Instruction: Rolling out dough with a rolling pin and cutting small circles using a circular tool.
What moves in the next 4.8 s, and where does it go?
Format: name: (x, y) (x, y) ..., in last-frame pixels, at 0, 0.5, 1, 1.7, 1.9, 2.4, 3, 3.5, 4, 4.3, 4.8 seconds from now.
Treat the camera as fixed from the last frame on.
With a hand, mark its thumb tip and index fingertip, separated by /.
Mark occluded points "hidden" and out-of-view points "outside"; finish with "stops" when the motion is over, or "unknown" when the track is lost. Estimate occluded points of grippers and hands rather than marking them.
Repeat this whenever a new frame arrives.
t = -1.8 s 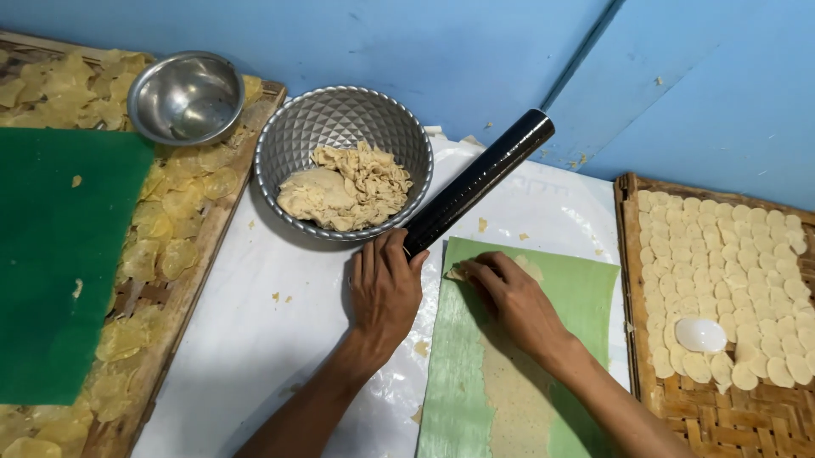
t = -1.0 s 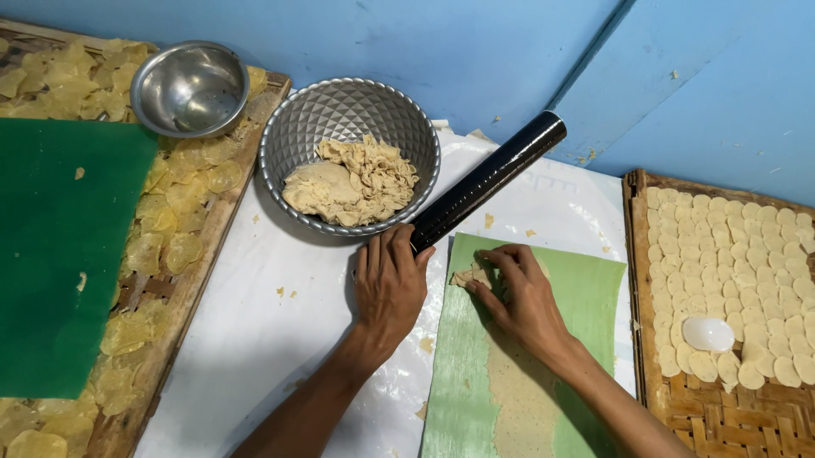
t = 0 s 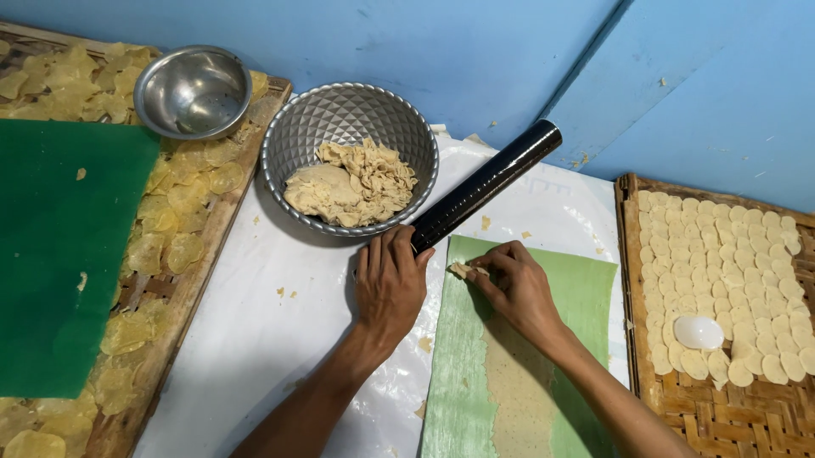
black rolling pin: (463, 200) (465, 200) (468, 201) (512, 262) (503, 292) (494, 294) (494, 278) (493, 276) (502, 300) (496, 275) (496, 272)
small lump of dough: (462, 270) (468, 266) (464, 271) (473, 288) stops
left hand: (435, 245)/(410, 228) (435, 245)/(411, 228) (437, 246)/(412, 228) (460, 283)/(454, 245) (461, 307)/(463, 275) (448, 311)/(464, 277) (468, 286)/(458, 243) (443, 292)/(445, 252) (458, 316)/(458, 277) (469, 258)/(445, 226) (467, 248)/(446, 212)
right hand: (472, 277)/(477, 268) (481, 260)/(479, 260) (477, 277)/(472, 267) (530, 296)/(526, 281) (525, 292)/(522, 259) (506, 305)/(513, 264) (506, 280)/(506, 241) (519, 225)/(517, 205) (513, 312)/(523, 270) (509, 258)/(508, 228) (510, 245)/(513, 220)

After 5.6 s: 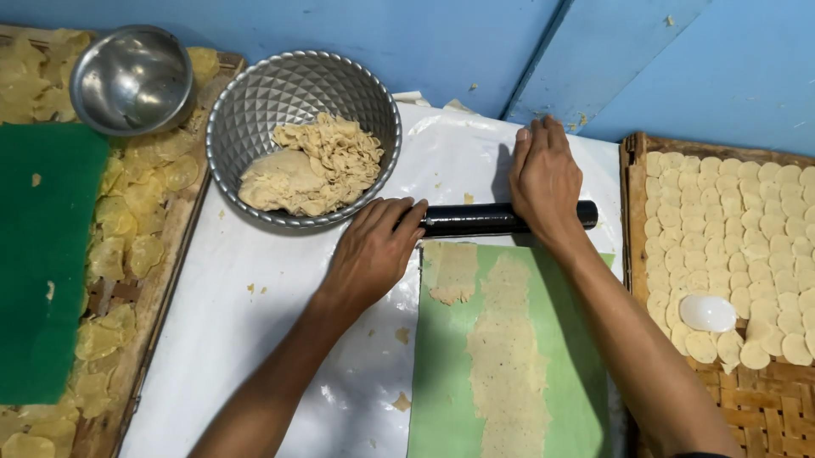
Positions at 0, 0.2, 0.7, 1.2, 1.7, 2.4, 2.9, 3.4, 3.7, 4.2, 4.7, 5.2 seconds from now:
black rolling pin: (481, 219) (471, 218) (459, 211) (458, 211) (460, 216) (465, 261) (462, 259) (468, 252) (468, 233) (456, 208) (444, 200) (439, 196)
left hand: (420, 228)/(425, 204) (418, 231)/(415, 198) (405, 207)/(386, 221) (407, 207)/(388, 201) (419, 220)/(401, 208) (408, 266)/(390, 262) (420, 272)/(399, 228) (437, 273)/(403, 214) (430, 231)/(402, 189) (409, 222)/(400, 189) (403, 219)/(386, 213) (395, 208)/(382, 218)
right hand: (522, 133)/(532, 125) (500, 132)/(511, 151) (453, 232)/(443, 223) (464, 240)/(457, 234) (444, 274)/(444, 267) (478, 275)/(476, 237) (462, 261)/(462, 217) (471, 247)/(478, 205) (472, 189)/(479, 162) (483, 176)/(492, 184) (464, 212)/(459, 201) (437, 224)/(429, 216)

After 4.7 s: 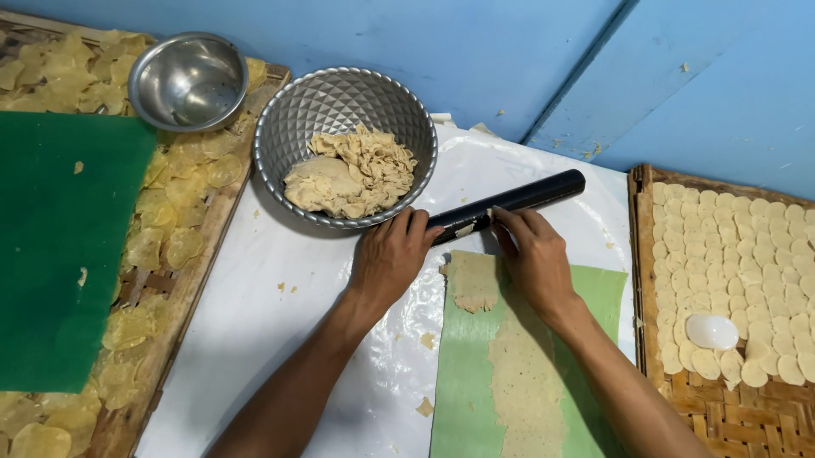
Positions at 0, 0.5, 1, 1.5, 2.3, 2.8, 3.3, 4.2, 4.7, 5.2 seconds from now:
left hand: (439, 229)/(421, 222) (433, 218)/(417, 227) (430, 218)/(418, 224) (432, 221)/(419, 226) (438, 231)/(425, 214) (432, 237)/(425, 225) (435, 228)/(422, 222) (453, 245)/(431, 221) stops
right hand: (498, 226)/(494, 216) (471, 237)/(463, 228) (450, 270)/(461, 268) (490, 234)/(487, 237) (514, 279)/(515, 269) (417, 161)/(414, 146) (411, 164)/(414, 152) (531, 296)/(525, 283) (530, 298)/(530, 288) (517, 297)/(512, 290)

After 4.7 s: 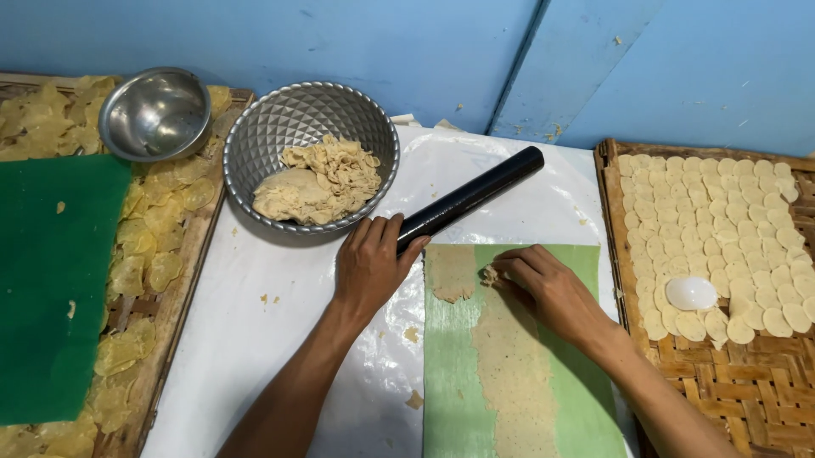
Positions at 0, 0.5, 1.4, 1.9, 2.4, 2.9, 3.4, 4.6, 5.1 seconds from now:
black rolling pin: (448, 207) (449, 207) (503, 265) (498, 279) (488, 263) (486, 262) (486, 238) (491, 215) (499, 210)
left hand: (423, 239)/(399, 219) (424, 240)/(399, 217) (449, 287)/(441, 252) (451, 293)/(443, 252) (448, 239)/(433, 209) (448, 237)/(433, 208) (454, 197)/(435, 175) (453, 186)/(429, 211) (454, 174)/(434, 205)
right hand: (499, 280)/(498, 270) (487, 281)/(481, 275) (551, 286)/(549, 256) (522, 278)/(518, 242) (520, 230)/(518, 202) (521, 225)/(519, 199) (542, 165)/(544, 164) (511, 226)/(501, 217) (504, 238)/(505, 235)

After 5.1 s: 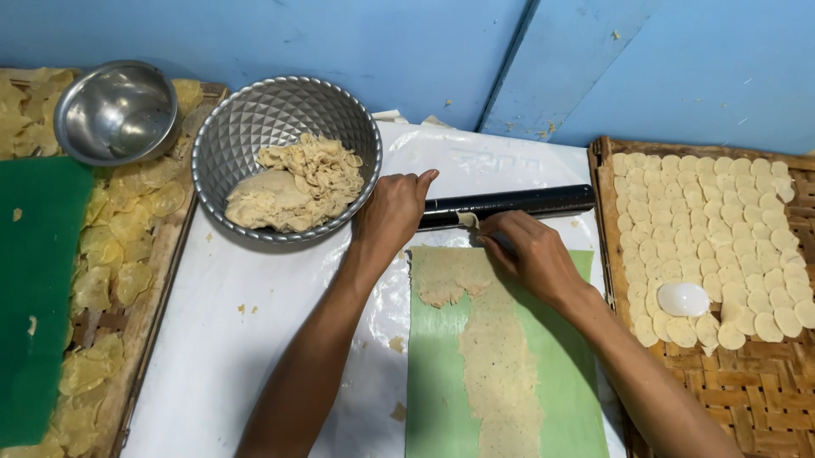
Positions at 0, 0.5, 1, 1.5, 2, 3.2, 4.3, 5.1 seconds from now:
black rolling pin: (481, 209) (478, 212) (481, 212) (484, 215) (491, 227) (488, 266) (485, 219) (507, 223)
thin dough scrap: (467, 220) (465, 222) (508, 245) (506, 271) (515, 273) hidden hidden hidden
left hand: (434, 173)/(415, 204) (431, 174)/(412, 204) (435, 176)/(414, 205) (447, 191)/(425, 202) (456, 241)/(454, 210) (470, 257)/(451, 221) (451, 238)/(442, 206) (477, 251)/(457, 248)
right hand: (487, 238)/(487, 234) (479, 232)/(474, 218) (519, 250)/(516, 238) (521, 292)/(510, 281) (540, 286)/(534, 272) (535, 247)/(537, 216) (552, 163)/(545, 157) (541, 250)/(539, 238)

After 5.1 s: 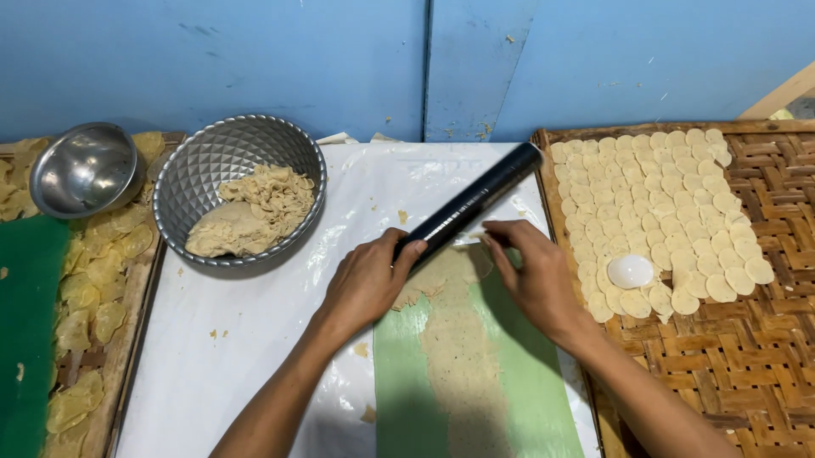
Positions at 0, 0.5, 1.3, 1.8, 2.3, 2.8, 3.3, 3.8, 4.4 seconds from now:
black rolling pin: (448, 218) (448, 251) (440, 262) (449, 246) (443, 231) (437, 216) (435, 226) (433, 221) (430, 220)
left hand: (420, 248)/(409, 248) (420, 274)/(404, 250) (419, 267)/(408, 234) (417, 221)/(399, 194) (405, 247)/(395, 213) (394, 234)/(391, 204) (386, 241)/(387, 216) (392, 239)/(400, 209) (393, 237)/(399, 207)
right hand: (488, 239)/(484, 228) (494, 277)/(486, 270) (489, 237)/(489, 203) (485, 202)/(490, 177) (496, 159)/(503, 145) (487, 194)/(483, 181) (484, 240)/(486, 195) (475, 222)/(470, 218) (500, 288)/(484, 277)

